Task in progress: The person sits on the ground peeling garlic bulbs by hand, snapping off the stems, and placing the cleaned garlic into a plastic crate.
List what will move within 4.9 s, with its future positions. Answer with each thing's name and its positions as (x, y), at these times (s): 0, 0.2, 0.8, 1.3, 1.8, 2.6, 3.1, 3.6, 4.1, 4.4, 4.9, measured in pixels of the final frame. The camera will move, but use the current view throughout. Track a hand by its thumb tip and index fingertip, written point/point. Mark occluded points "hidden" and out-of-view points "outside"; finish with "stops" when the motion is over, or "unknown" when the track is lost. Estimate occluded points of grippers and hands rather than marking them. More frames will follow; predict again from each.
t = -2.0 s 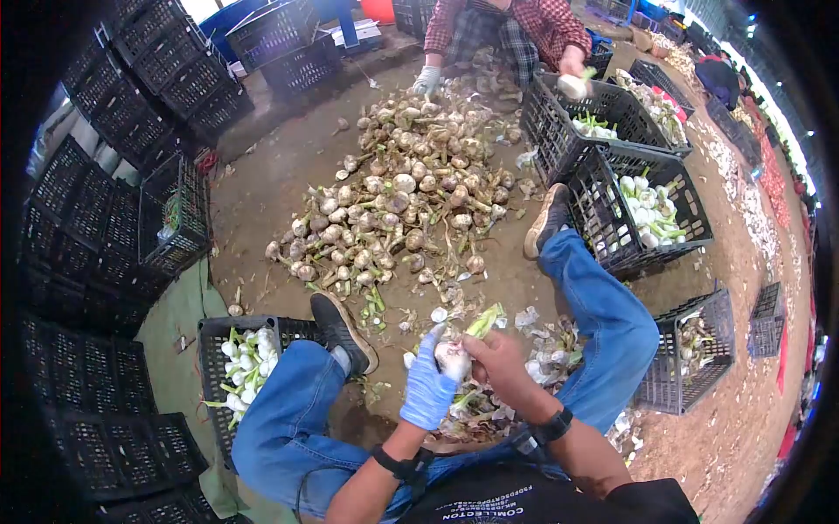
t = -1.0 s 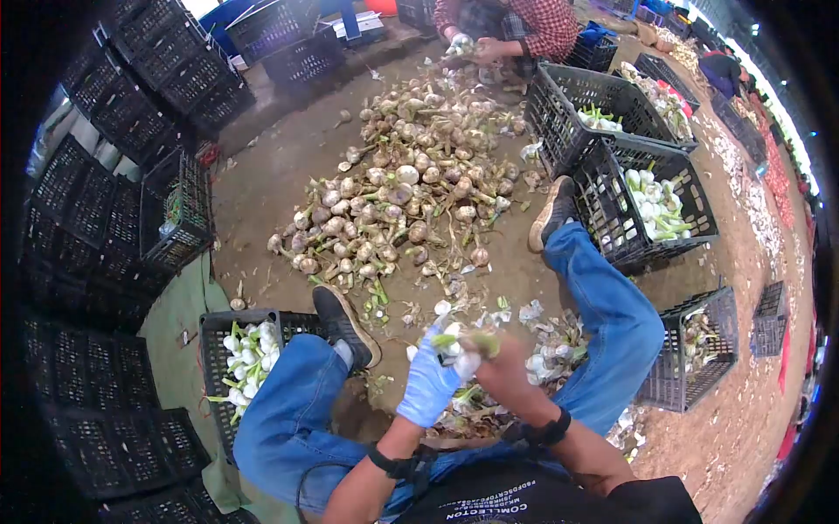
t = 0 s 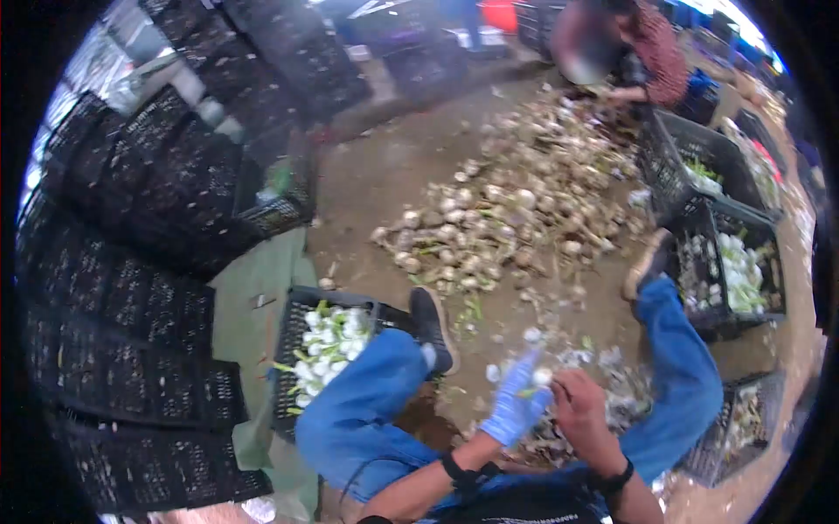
white garlic bulb with green stem: (541, 379) (539, 377) (557, 388) (552, 378) (574, 381) hidden hidden hidden hidden hidden hidden
garlic bulb with long dry stem: (577, 295) (577, 295) (577, 295) (577, 295) (577, 295) (576, 295) (543, 354) (555, 376) (553, 378) (546, 377) (545, 374)
left hand: (544, 387)/(534, 352) (546, 383)/(534, 348) (554, 391)/(552, 359) (541, 371)/(546, 365) (567, 404)/(569, 370) (545, 369)/(549, 362) (543, 356)/(537, 337) (561, 388)/(550, 358) (541, 371)/(551, 358) (530, 367)/(545, 350) (526, 363)/(543, 348)
right hand: (557, 386)/(557, 381) (557, 389)/(558, 382) (579, 374)/(583, 372) (571, 372)/(566, 375) (579, 376)/(565, 376) (572, 296)/(581, 300) (564, 358)/(563, 346) (574, 368)/(573, 376) (577, 367)/(564, 371) (566, 369)/(565, 393) (566, 367)/(560, 377)

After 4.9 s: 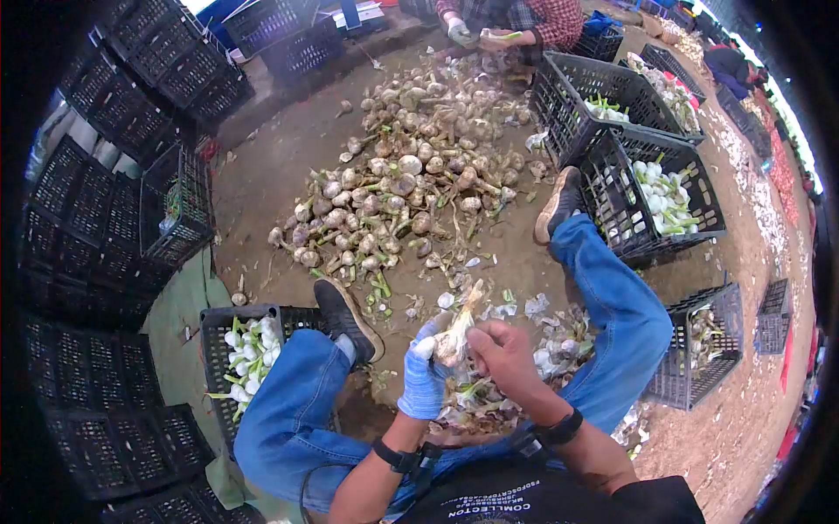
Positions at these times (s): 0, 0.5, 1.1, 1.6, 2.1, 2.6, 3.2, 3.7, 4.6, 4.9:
garlic bulb with long dry stem: (450, 346) (455, 344) (453, 348) (478, 347) (479, 345) (454, 360) (470, 351) (464, 362) (462, 349) (465, 355)
left hand: (426, 338)/(446, 316) (433, 332)/(462, 335) (429, 335)/(458, 343) (478, 351)/(471, 331) (483, 356)/(474, 330) (435, 347)/(462, 333) (474, 353)/(470, 332) (443, 347)/(470, 338) (455, 342)/(461, 337) (438, 334)/(464, 334)
right hand: (471, 333)/(468, 345) (472, 331)/(472, 347) (489, 324)/(487, 337) (496, 336)/(495, 342) (495, 335)/(490, 337) (480, 346)/(470, 346) (488, 343)/(483, 341) (520, 315)/(511, 315) (484, 336)/(480, 343) (481, 335)/(478, 345)

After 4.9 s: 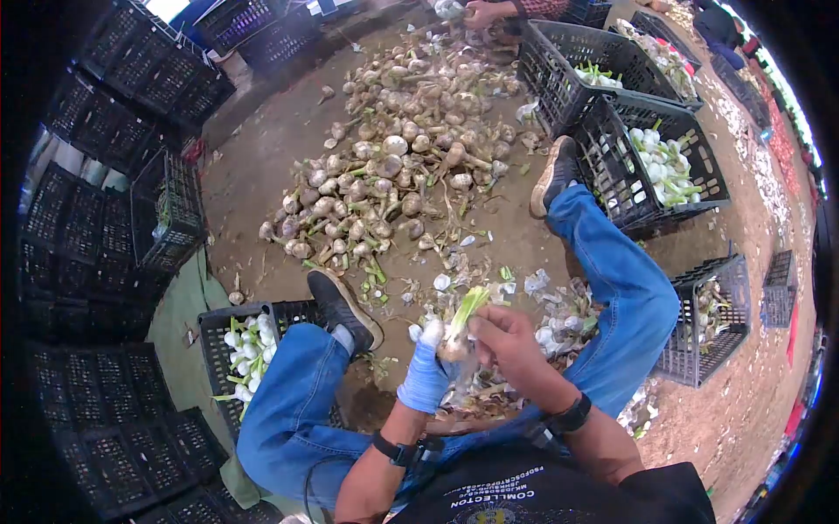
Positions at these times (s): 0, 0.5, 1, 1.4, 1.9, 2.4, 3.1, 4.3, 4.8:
garlic bulb with long dry stem: (454, 347) (443, 335) (437, 332) (556, 301) hidden hidden hidden hidden hidden
garlic bulb with short green stem: (460, 181) (460, 181) (460, 181) (460, 181) (460, 181) (460, 181) (453, 256) (489, 351) (483, 348)
left hand: (430, 322)/(457, 320) (425, 317)/(446, 309) (403, 317)/(430, 302) (481, 342)/(482, 320) (449, 324)/(461, 317) (427, 317)/(437, 313) (417, 311)/(415, 297) (498, 353)/(487, 334) (496, 356)/(478, 331)
right hand: (473, 323)/(470, 334) (466, 332)/(466, 344) (484, 337)/(491, 313) (567, 306)/(563, 289) (527, 278)/(518, 284) (463, 239)/(475, 229) (471, 260)/(470, 253) (503, 331)/(515, 334) (492, 327)/(503, 329)

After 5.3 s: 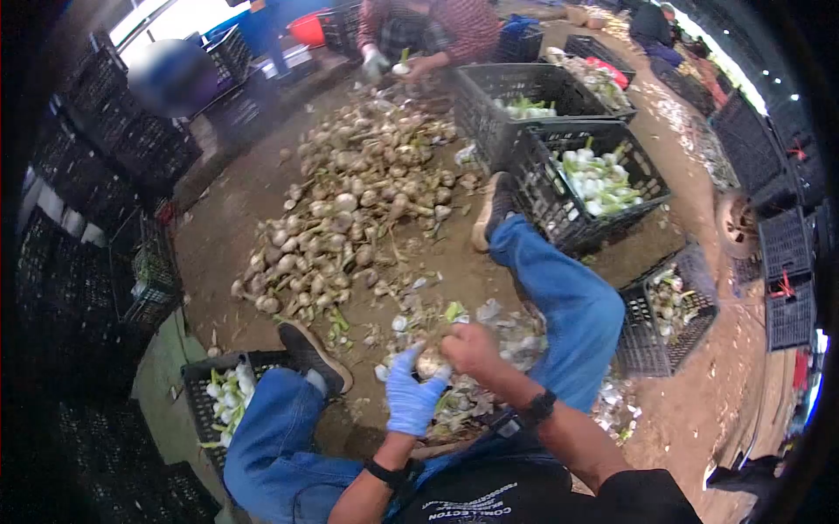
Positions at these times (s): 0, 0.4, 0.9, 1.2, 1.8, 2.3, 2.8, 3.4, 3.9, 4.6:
garlic bulb with short green stem: (431, 363) (425, 361) (423, 358) (418, 360) (414, 365) (420, 358) (399, 371) (413, 373) stops
left hand: (440, 372)/(421, 347) (434, 365)/(412, 343) (397, 360)/(420, 341) (419, 359)/(413, 333) (416, 358)/(409, 341) (394, 348)/(405, 336) (373, 353)/(402, 348) (402, 356)/(420, 345) (402, 358)/(416, 344) (408, 364)/(412, 348)
right hand: (441, 344)/(447, 350) (438, 341)/(454, 351) (443, 344)/(447, 343) (431, 348)/(433, 356) (426, 354)/(430, 364) (433, 346)/(432, 360) (461, 343)/(466, 337) (427, 370)/(430, 366) stops

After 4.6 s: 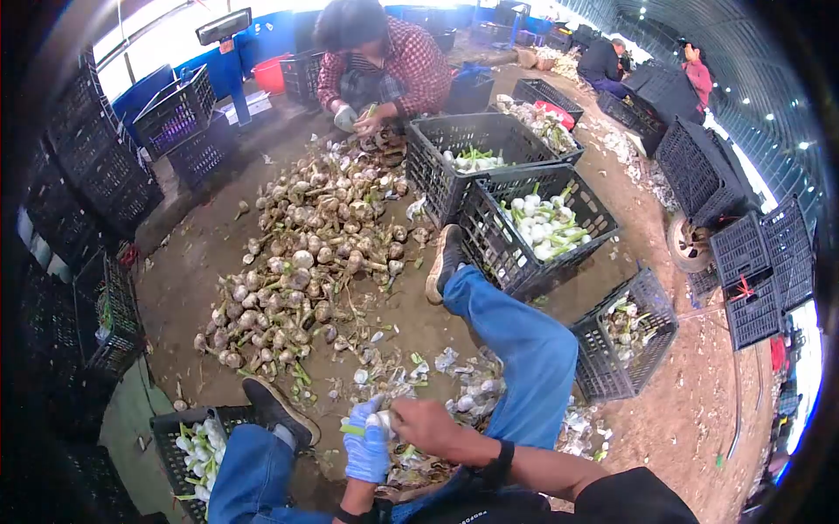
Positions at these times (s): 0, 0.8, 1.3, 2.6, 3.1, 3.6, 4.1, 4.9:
garlic bulb with short green stem: (381, 424) (392, 403) (400, 397) (424, 368) hidden hidden hidden hidden
pinkish garlic bulb with thick stem: (354, 262) (354, 262) (354, 262) (354, 262) (354, 262) (359, 263) (364, 409) (350, 400)
left hand: (375, 416)/(377, 401) (371, 412)/(381, 411) (364, 419)/(372, 411) (380, 413)/(378, 404) (366, 407)/(372, 402) (353, 400)/(359, 398) (361, 400)/(370, 391) (353, 414)/(334, 391)
right hand: (394, 420)/(400, 413) (397, 384)/(402, 394) (393, 388)/(398, 390) (432, 355)/(423, 357) (396, 286)/(403, 278) (368, 286)/(364, 278) (372, 411)/(363, 401) (359, 373)/(371, 384)

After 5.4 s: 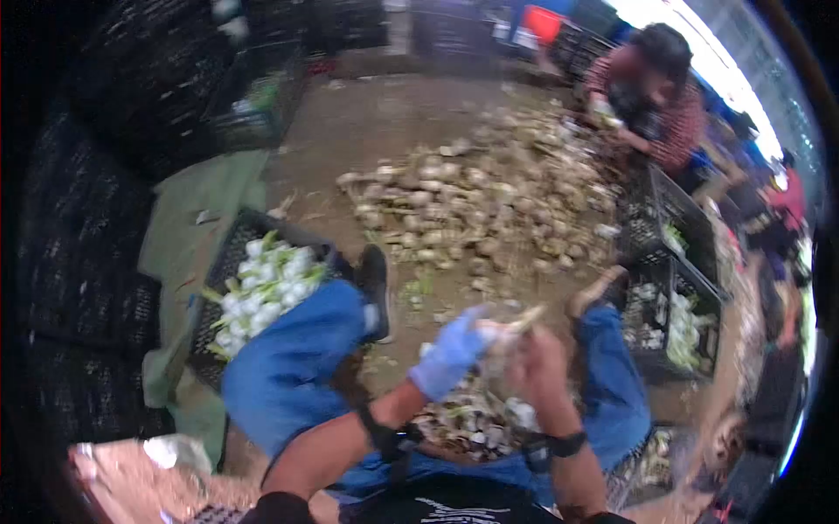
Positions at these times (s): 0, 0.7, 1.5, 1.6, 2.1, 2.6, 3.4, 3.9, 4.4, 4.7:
pinkish garlic bulb with thick stem: (493, 335) (511, 343) (487, 331) (477, 328) (506, 345) (500, 355) (512, 360) (519, 356) (639, 328) hidden
left hand: (497, 337)/(496, 311) (523, 340)/(508, 306) (467, 310)/(492, 320) (450, 294)/(480, 312) (511, 335)/(513, 318) (497, 335)/(506, 325) (523, 356)/(513, 316) (519, 348)/(514, 328) (508, 370)/(506, 345) (515, 363)/(515, 349)
right hand: (530, 331)/(521, 349) (537, 339)/(528, 340) (559, 341)/(558, 359) (545, 347)/(541, 349) (517, 355)/(523, 340) (514, 358)/(517, 347) (529, 354)/(521, 358) (536, 357)/(536, 353) (653, 331)/(639, 322) (578, 285)/(575, 285)

